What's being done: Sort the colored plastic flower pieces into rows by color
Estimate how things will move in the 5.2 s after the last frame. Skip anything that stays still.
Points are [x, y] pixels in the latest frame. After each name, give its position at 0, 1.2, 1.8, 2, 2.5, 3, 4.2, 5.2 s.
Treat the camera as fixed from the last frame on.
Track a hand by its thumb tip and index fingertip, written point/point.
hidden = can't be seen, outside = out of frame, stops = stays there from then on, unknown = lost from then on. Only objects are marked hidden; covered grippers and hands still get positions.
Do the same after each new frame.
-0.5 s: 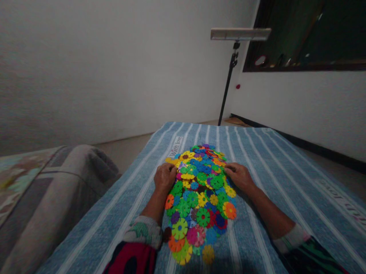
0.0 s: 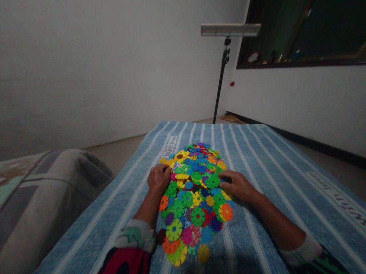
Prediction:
green flower piece: [213, 181] [213, 181] [211, 181] [211, 182] [212, 182] [217, 181] [242, 217] [242, 217]
right hand: [221, 184]/[216, 178] [226, 184]/[219, 178] [218, 188]/[210, 180] [217, 189]/[209, 181] [212, 190]/[206, 181] [215, 187]/[209, 175] [224, 197]/[218, 194] [219, 199]/[213, 194]

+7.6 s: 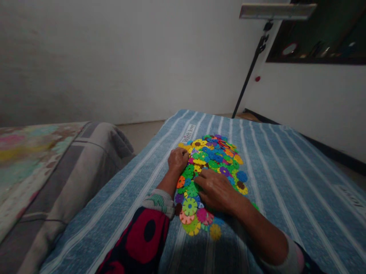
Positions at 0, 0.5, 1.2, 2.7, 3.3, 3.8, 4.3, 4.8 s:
right hand: [201, 188]/[198, 187] [204, 189]/[204, 187] [232, 161]/[234, 167] [196, 153]/[197, 149] [203, 168]/[204, 170] [203, 156]/[193, 150] [202, 155]/[200, 152] [204, 155]/[200, 153]

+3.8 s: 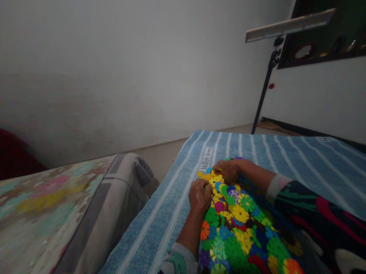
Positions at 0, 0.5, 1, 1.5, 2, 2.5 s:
large yellow flower piece: hidden hidden [224, 179] [241, 170] [282, 181] [285, 188]
left hand: [208, 185]/[210, 187] [209, 186]/[211, 187] [208, 185]/[211, 186] [208, 184]/[210, 185] [208, 180]/[210, 182] [209, 179]/[208, 180]
right hand: [229, 185]/[217, 176] [228, 184]/[225, 179] [230, 183]/[224, 180] [242, 176]/[236, 173] [273, 175]/[270, 173] [290, 196]/[280, 185]

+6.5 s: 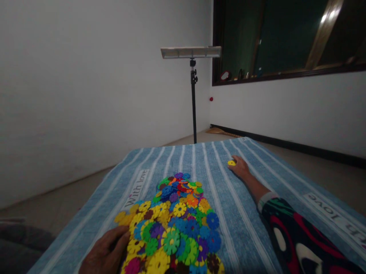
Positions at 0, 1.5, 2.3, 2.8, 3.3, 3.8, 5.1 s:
large yellow flower piece: hidden [181, 214] [185, 212] [233, 165] [232, 162] [232, 163] [232, 165]
right hand: [229, 165]/[231, 157] [178, 220]/[180, 215] [181, 218]/[184, 209] [230, 168]/[231, 165] [230, 165]/[230, 159] [231, 165]/[232, 159] [208, 187]/[205, 188]

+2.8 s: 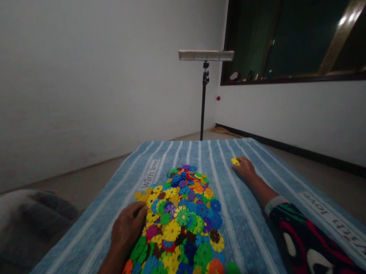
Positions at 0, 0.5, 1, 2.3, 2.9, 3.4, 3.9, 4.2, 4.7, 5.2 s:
right hand: [233, 164]/[234, 162] [232, 161]/[233, 157] [234, 162]/[234, 157] [212, 178]/[209, 179] [214, 185]/[213, 185] [209, 195]/[210, 195] [209, 197]/[210, 196] [212, 194]/[212, 196] [218, 191]/[219, 195] [220, 197]/[218, 200]

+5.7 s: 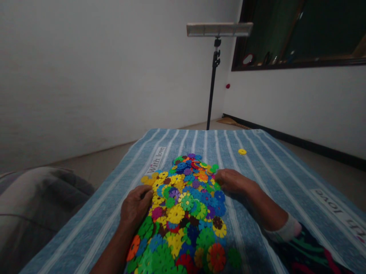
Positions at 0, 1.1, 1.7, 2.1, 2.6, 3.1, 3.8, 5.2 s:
small yellow flower piece: hidden hidden hidden hidden hidden [225, 163] [232, 167] [233, 151]
right hand: [224, 186]/[221, 189] [228, 182]/[218, 184] [222, 176]/[216, 175] [220, 171]/[218, 175] [211, 172]/[210, 177] [227, 166]/[221, 161] [237, 171]/[233, 170] [235, 152]/[232, 151]

